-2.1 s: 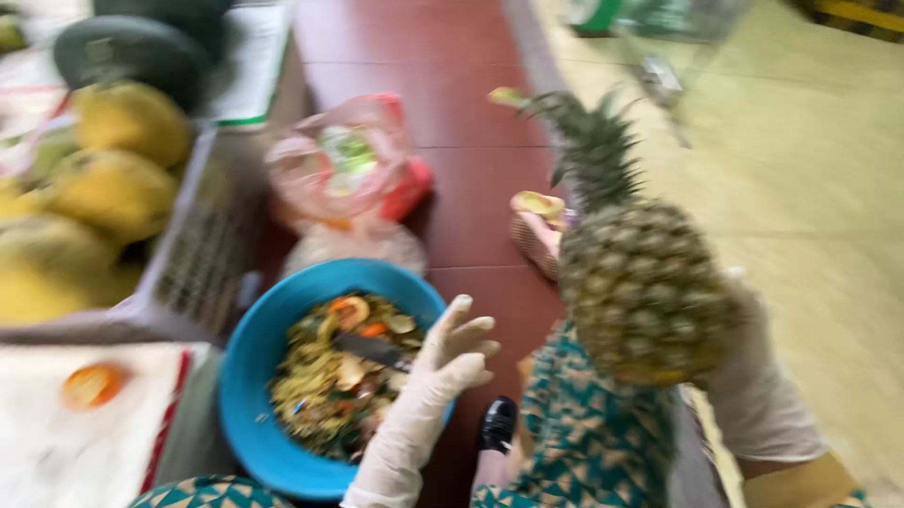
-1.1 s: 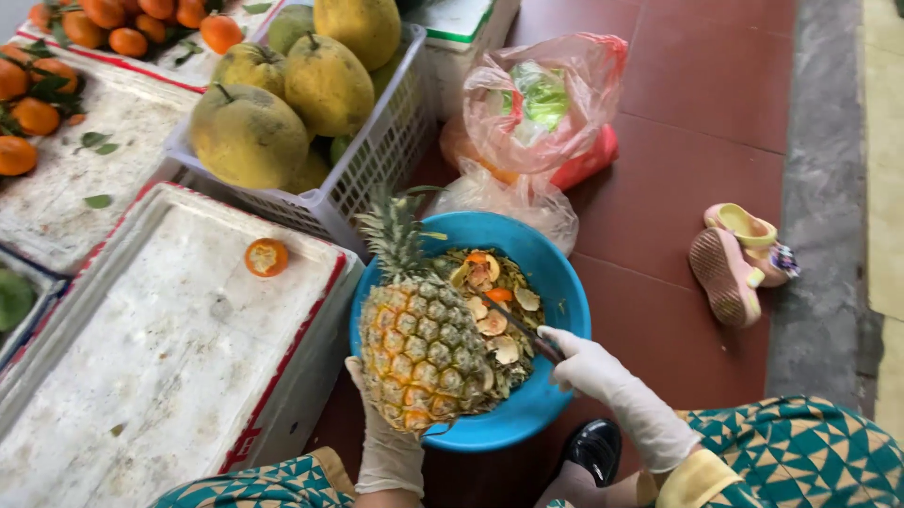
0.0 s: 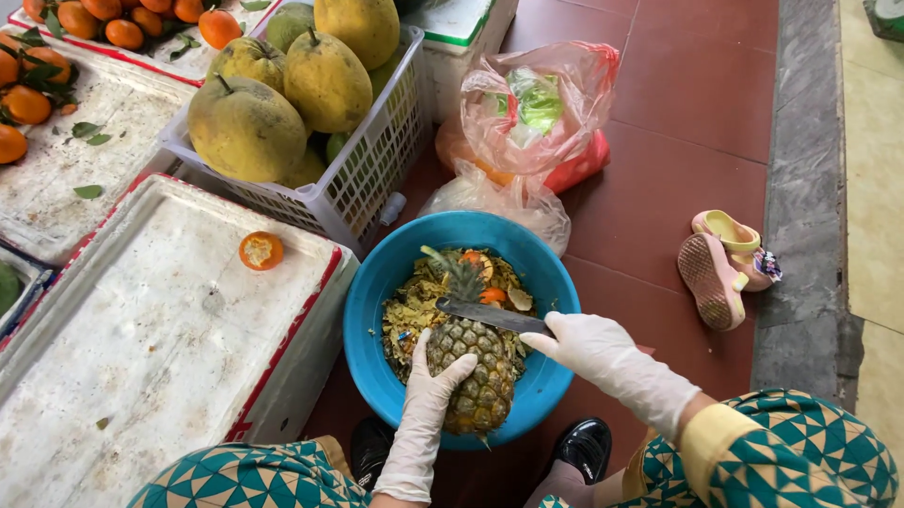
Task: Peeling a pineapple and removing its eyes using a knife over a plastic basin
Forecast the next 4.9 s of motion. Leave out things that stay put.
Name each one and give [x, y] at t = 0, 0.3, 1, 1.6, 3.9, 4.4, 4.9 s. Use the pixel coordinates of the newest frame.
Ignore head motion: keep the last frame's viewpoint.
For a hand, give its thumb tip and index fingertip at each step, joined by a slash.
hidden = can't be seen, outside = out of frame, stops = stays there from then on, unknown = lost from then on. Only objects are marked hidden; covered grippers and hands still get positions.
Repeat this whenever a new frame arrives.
pineapple: [470, 370] [474, 371] [482, 368] [481, 369] [478, 379] [494, 385] [481, 382]
knife with wooden handle: [516, 322] [494, 306] [506, 310] [516, 326] [511, 289] [509, 283] [501, 300]
left hand: [470, 358]/[427, 328] [474, 358]/[433, 334] [508, 397]/[453, 330] [504, 387]/[448, 329] [423, 363]/[463, 364] [450, 359]/[464, 361] [457, 360]/[453, 341]
right hand: [523, 338]/[560, 345] [486, 315]/[519, 319] [495, 318]/[529, 324] [498, 332]/[539, 331] [515, 301]/[547, 328] [515, 297]/[548, 321] [496, 307]/[528, 317]

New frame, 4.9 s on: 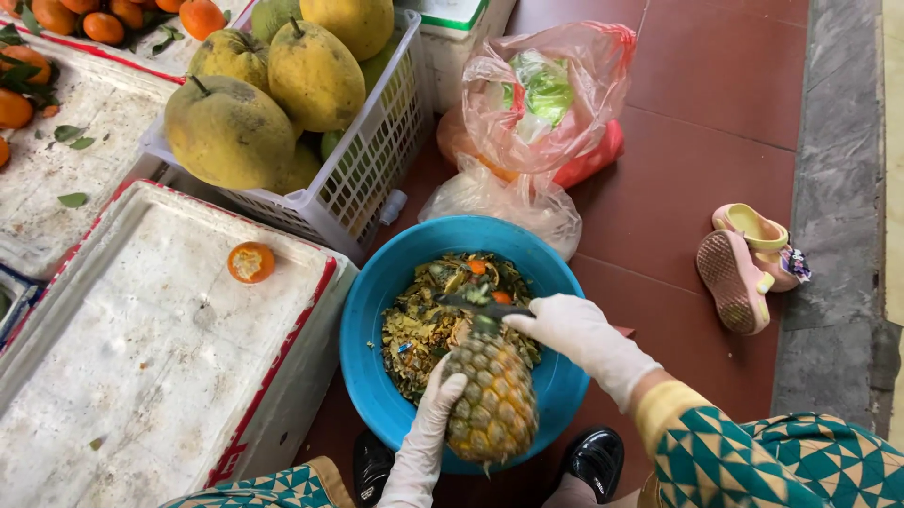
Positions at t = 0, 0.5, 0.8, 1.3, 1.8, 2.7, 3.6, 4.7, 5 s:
pineapple: [489, 395] [491, 406] [479, 406] [481, 423] [464, 419] [477, 406] [478, 357] [470, 343] [469, 333]
knife with wooden handle: [508, 312] [525, 339] [522, 335] [491, 328] [506, 345] [522, 299] [513, 318] [533, 365] [519, 375]
left hand: [463, 375]/[460, 350] [496, 395]/[449, 354] [492, 405]/[437, 353] [492, 438]/[444, 361] [485, 441]/[431, 361] [495, 440]/[440, 359] [464, 369]/[480, 391] [474, 380]/[414, 339] [480, 373]/[419, 333]
right hand: [503, 318]/[538, 326] [523, 350]/[562, 358] [529, 340]/[575, 376] [483, 323]/[521, 369] [509, 343]/[552, 383] [523, 325]/[506, 326] [528, 373]/[527, 324] [544, 388]/[561, 400] [531, 396]/[565, 402]

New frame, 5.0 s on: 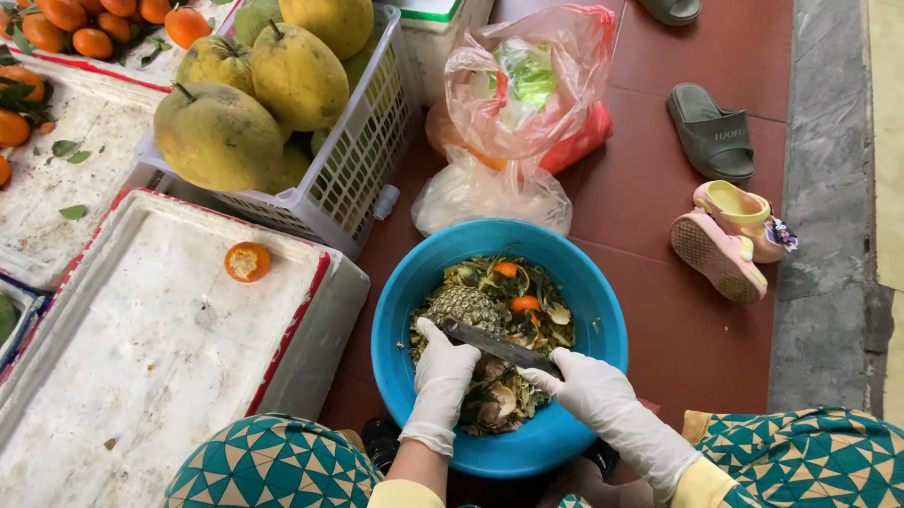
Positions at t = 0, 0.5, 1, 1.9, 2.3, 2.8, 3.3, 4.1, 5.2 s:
pineapple: [463, 316] [471, 314] [461, 318] [459, 324] [459, 323] [461, 330] [469, 324] [471, 335] [458, 351]
knife with wooden handle: [514, 354] [491, 325] [510, 340] [496, 305] [508, 312] [517, 314] [523, 314] [547, 384] [523, 331]
left hand: [475, 353]/[415, 319] [479, 350]/[419, 315] [468, 359]/[415, 318] [468, 368]/[418, 320] [465, 371]/[417, 322] [475, 354]/[418, 358] [490, 352]/[471, 362] [478, 374]/[461, 373] [471, 389]/[425, 377]
right hand: [526, 374]/[560, 379] [494, 334]/[528, 344] [517, 353]/[549, 363] [501, 311]/[509, 319] [504, 322]/[536, 340] [512, 303]/[533, 350] [518, 312]/[529, 356] [541, 405]/[531, 441] [521, 374]/[542, 366]

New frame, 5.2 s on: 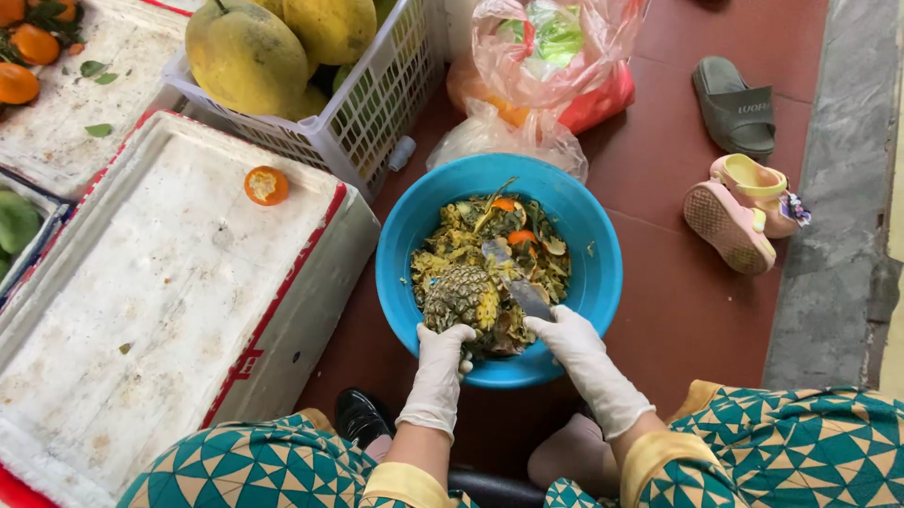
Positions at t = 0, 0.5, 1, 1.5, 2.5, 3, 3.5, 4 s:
pineapple: [460, 301] [458, 297] [458, 294] [460, 326] [470, 310] stops
knife with wooden handle: [525, 296] [554, 322] [554, 322] [554, 322] [547, 352] [512, 316] [517, 344] [507, 323]
blue plastic basin: [499, 270] [499, 270] [499, 270] [500, 302] [499, 335] stops
left hand: [471, 335]/[427, 325] [466, 331]/[420, 324] [462, 323]/[417, 310] [472, 360]/[421, 349] [479, 343]/[427, 324] [481, 336]/[437, 324] [470, 328]/[444, 327] [480, 340]/[429, 328]

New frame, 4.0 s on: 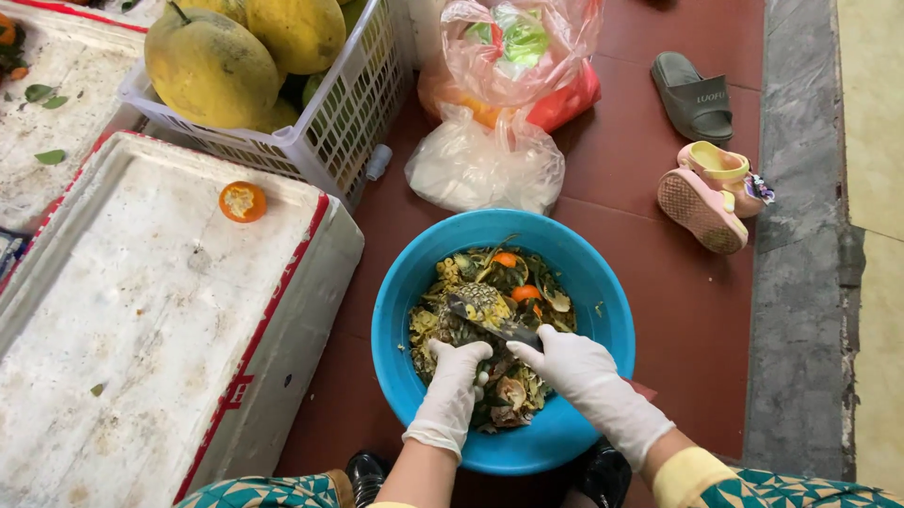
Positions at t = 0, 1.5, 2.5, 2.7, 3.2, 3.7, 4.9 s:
knife with wooden handle: [506, 329] [503, 305] [510, 354] [504, 337] [514, 331] [536, 321] [507, 319]
left hand: [488, 349]/[433, 342] [480, 370]/[430, 343] [466, 347]/[440, 337] [472, 350]/[434, 341] [470, 356]/[436, 342] [466, 367]/[431, 340] [481, 373]/[434, 321]
right hand: [512, 347]/[547, 350] [500, 309]/[527, 333] [526, 373]/[556, 376] [510, 350]/[543, 360] [513, 335]/[544, 350] [530, 304]/[526, 363] [515, 327]/[540, 342]

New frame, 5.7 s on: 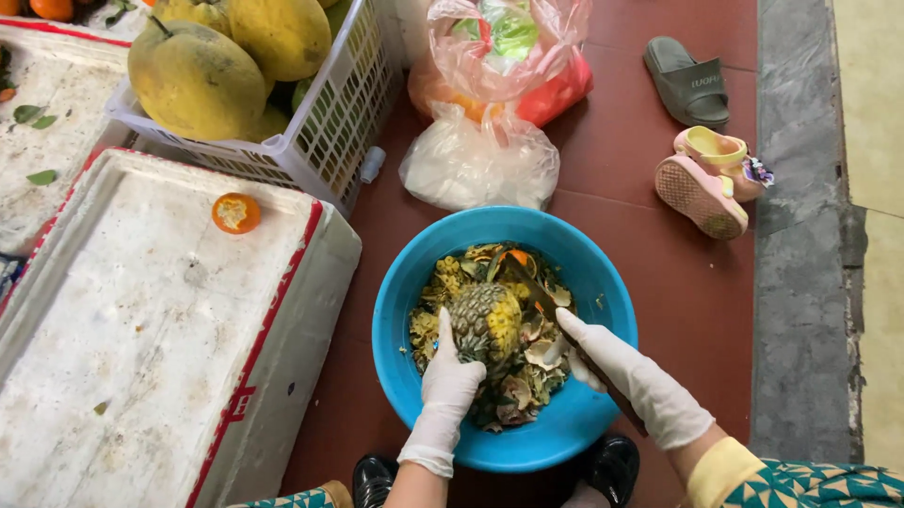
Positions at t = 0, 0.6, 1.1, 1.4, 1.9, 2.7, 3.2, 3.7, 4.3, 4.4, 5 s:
knife with wooden handle: [554, 315] [522, 338] [522, 330] [495, 288] [506, 289] [514, 323] [522, 311] [524, 306] [581, 352] [563, 337] [501, 300]
left hand: [480, 372]/[439, 307] [477, 357]/[431, 305] [473, 357]/[430, 306] [476, 363]/[431, 308] [469, 374]/[429, 319] [490, 353]/[438, 326] [485, 354]/[432, 325] [480, 366]/[432, 330] [488, 350]/[435, 324] [486, 348]/[427, 318] [482, 347]/[424, 317]
right hand: [553, 313]/[551, 371] [529, 352]/[562, 354] [532, 345]/[557, 355] [497, 294]/[524, 314] [498, 300]/[524, 336] [524, 336]/[551, 338] [522, 324]/[555, 333] [522, 308]/[545, 332] [576, 338]/[581, 380] [568, 354]/[584, 369] [502, 312]/[528, 322]

